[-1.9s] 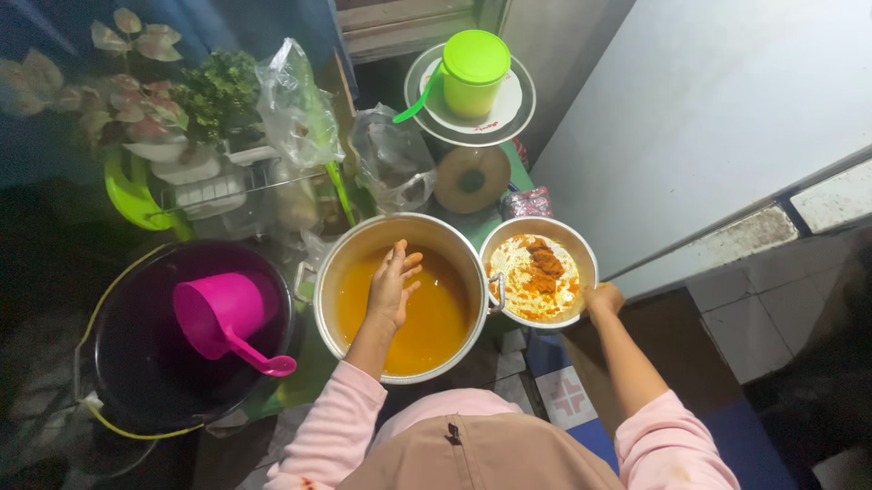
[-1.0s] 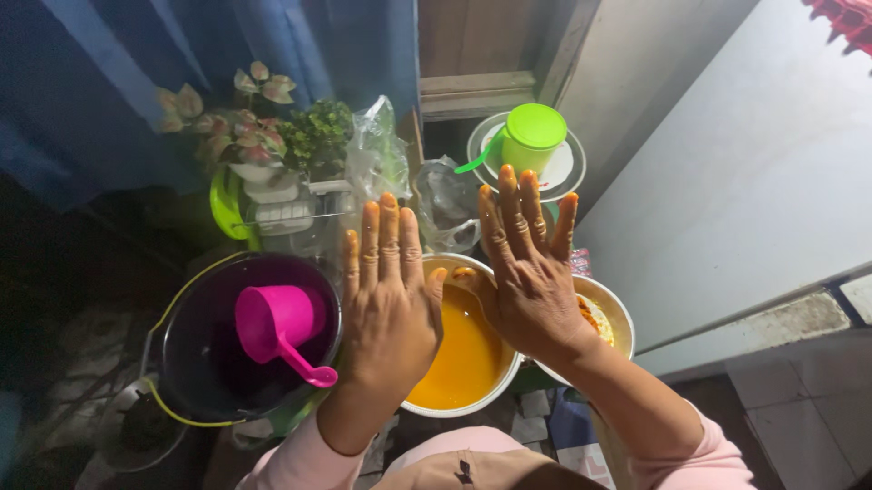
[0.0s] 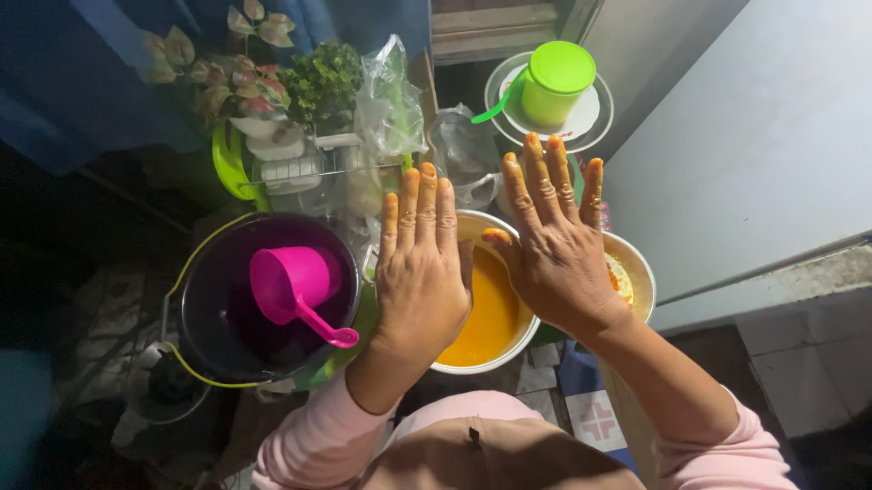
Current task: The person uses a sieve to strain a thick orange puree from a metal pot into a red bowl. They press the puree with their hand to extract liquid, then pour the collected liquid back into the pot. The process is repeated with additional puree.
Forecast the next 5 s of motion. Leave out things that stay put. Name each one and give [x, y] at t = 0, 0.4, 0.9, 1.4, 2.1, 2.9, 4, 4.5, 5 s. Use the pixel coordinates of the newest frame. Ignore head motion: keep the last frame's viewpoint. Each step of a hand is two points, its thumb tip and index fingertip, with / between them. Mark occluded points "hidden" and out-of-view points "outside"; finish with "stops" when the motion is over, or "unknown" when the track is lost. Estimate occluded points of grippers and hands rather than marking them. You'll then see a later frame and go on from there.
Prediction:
round metal sieve: [599, 286] [599, 286] [599, 286] [591, 285] [621, 279] [508, 221] [490, 240] [486, 244] [474, 239]
orange pulp: [612, 276] [612, 276] [612, 276] [597, 275] [627, 276] [512, 209] [471, 246] [495, 245] [473, 274]
left hand: [463, 250]/[439, 177] [465, 261]/[441, 191] [483, 275]/[479, 241] [497, 288]/[490, 261] [523, 281]/[513, 258] [439, 226]/[448, 218] [418, 240]/[434, 234] [413, 241]/[430, 236] [406, 241]/[418, 233]
right hand: [488, 234]/[514, 160] [483, 243]/[507, 177] [527, 247]/[525, 236] [576, 331]/[578, 301] [597, 330]/[595, 325] [540, 301]/[523, 290] [457, 257]/[442, 240] [454, 291]/[444, 289] [483, 261]/[463, 256]

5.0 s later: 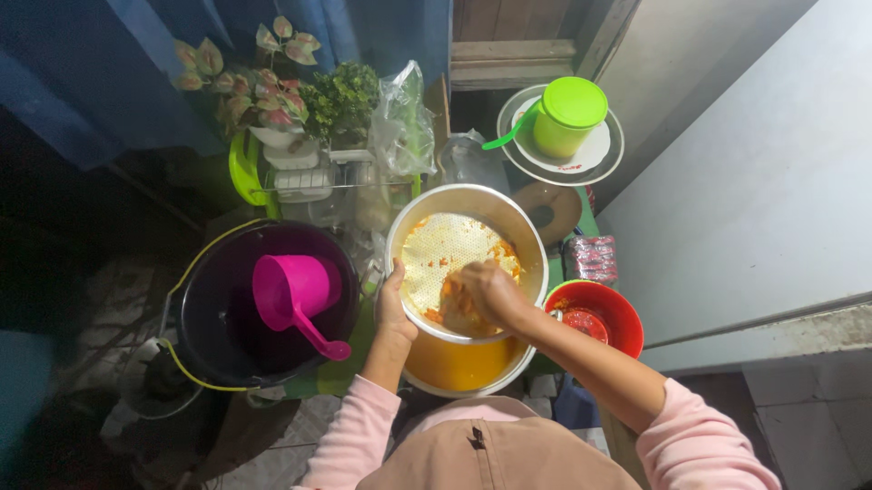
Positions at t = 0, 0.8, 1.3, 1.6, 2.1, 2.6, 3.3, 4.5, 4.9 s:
round metal sieve: [466, 264] [473, 265] [467, 267] [472, 269] [475, 284] [474, 283] [475, 282] [482, 282] [483, 281]
orange pulp: [462, 299] [462, 290] [467, 264] [470, 267] [482, 266] [470, 283] [460, 285] stops
left hand: [399, 260]/[413, 253] [406, 260]/[422, 255] [398, 260]/[417, 255] [400, 260]/[418, 255] [408, 271]/[424, 268] [406, 274]/[419, 268] [407, 273]/[420, 268] [412, 270]/[429, 268] [413, 271]/[427, 268]
right hand: [474, 287]/[455, 280] [457, 286]/[444, 263] [494, 311]/[489, 307] [480, 331]/[479, 328] [471, 275]/[464, 274] [462, 257]/[470, 255] [449, 258]/[458, 258] [453, 260]/[469, 255] [449, 260]/[466, 258]

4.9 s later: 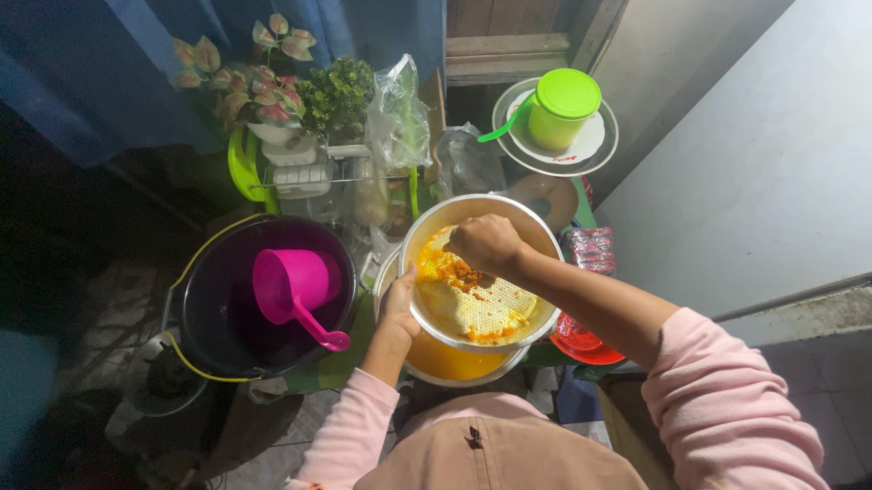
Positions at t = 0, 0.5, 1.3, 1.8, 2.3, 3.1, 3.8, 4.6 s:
round metal sieve: [482, 272] [476, 256] [486, 210] [494, 216] [500, 216] [493, 221] [496, 233] [471, 275]
orange pulp: [461, 272] [462, 251] [473, 198] [478, 205] [477, 205] [443, 187] [447, 194] [438, 253]
left hand: [413, 264]/[427, 261] [407, 254]/[417, 248] [395, 224]/[407, 209] [406, 231]/[412, 213] [412, 230]/[418, 215] [408, 238]/[403, 215] [407, 242]/[407, 223] [418, 290]/[407, 265]
right hand: [448, 251]/[465, 249] [457, 222]/[446, 187] [511, 213]/[541, 129] [509, 216]/[531, 141] [506, 242]/[494, 200] [454, 282]/[454, 264] [524, 313]/[494, 307] [464, 279]/[484, 258]

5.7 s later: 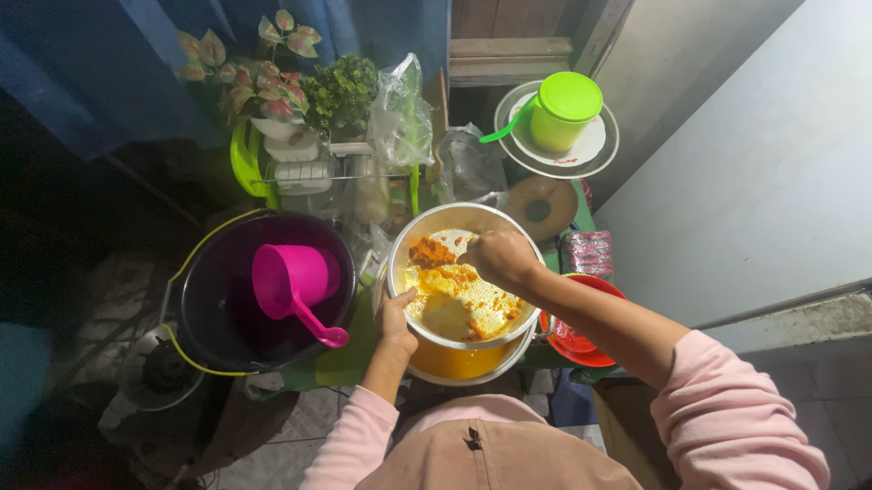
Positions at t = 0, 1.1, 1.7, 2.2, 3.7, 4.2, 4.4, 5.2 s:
round metal sieve: [466, 276] [447, 280] [440, 281] [440, 282] [464, 315] [462, 315] [461, 314] [455, 310]
pink plastic water dipper: [293, 282] [293, 282] [293, 282] [293, 282] [288, 276] [292, 271] [293, 276] [273, 268]
orange pulp: [435, 255] [418, 267] [418, 262] [435, 259] [451, 300] [448, 302] [448, 301] [441, 298]
left hand: [414, 291]/[400, 267] [400, 313]/[385, 293] [395, 315]/[393, 293] [395, 312]/[392, 287] [389, 318]/[395, 302] [382, 314]/[390, 302] [382, 312]/[391, 301] [391, 302]/[403, 297]
right hand: [464, 258]/[482, 260] [452, 276]/[450, 265] [459, 284]/[457, 275] [464, 280]/[462, 275] [302, 328]/[306, 321] [292, 331]/[301, 321] [293, 335]/[299, 327] [306, 307]/[310, 289]

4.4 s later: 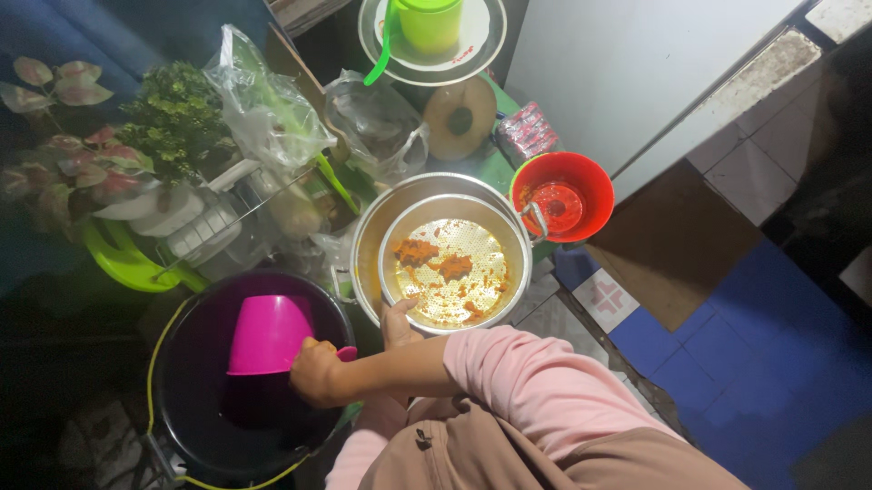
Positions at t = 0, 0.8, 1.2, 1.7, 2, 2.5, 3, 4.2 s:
pink plastic water dipper: [272, 336] [250, 349] [283, 265] [430, 212] [461, 201] [474, 190] [471, 190] [558, 152]
orange pulp: [433, 259] [425, 259] [421, 260] [415, 261] [416, 251] stops
left hand: [381, 310]/[381, 293] [382, 295]/[389, 282] [407, 293]/[395, 272] [400, 292]/[398, 274] stops
right hand: [315, 387]/[314, 375] [311, 362]/[301, 340] [397, 297]/[373, 279] [505, 251]/[485, 226] [529, 243]/[513, 221] [537, 239]/[523, 213] [532, 239]/[524, 214] [616, 208]/[603, 191]

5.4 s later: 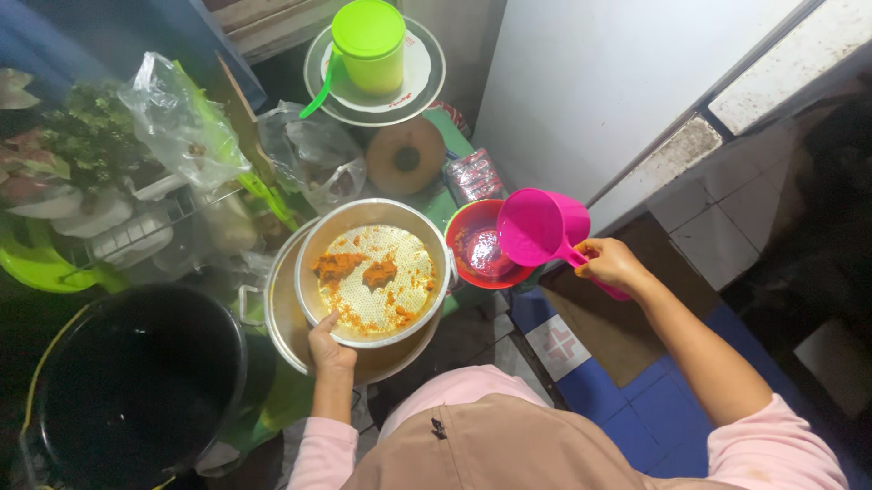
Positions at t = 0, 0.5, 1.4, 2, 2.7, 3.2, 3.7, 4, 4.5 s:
round metal sieve: [372, 274] [380, 257] [383, 253] [384, 246] [387, 233] [391, 225] [399, 222] [403, 217] [390, 232]
pink plastic water dipper: [544, 229] [552, 229] [549, 228] [548, 227] [547, 221] [547, 212] [418, 163] [185, 257] [124, 390]
orange pulp: [357, 269] [365, 255] [367, 249] [370, 244] [375, 229] [379, 220] [365, 209] [383, 213] [369, 224]
left hand: [334, 311]/[334, 298] [344, 296]/[339, 282] [347, 290]/[341, 277] [349, 283]/[341, 269] [350, 267]/[345, 251] [350, 253]/[348, 241] [358, 247]/[360, 233] [359, 245]/[356, 230] [344, 260]/[338, 244]
right hand: [577, 272]/[574, 257] [582, 273]/[579, 254] [578, 271]/[574, 252] [578, 270]/[569, 254] [575, 279]/[564, 259] [570, 283]/[565, 265] [481, 250]/[473, 223] [296, 295]/[273, 270] [198, 383]/[184, 370]

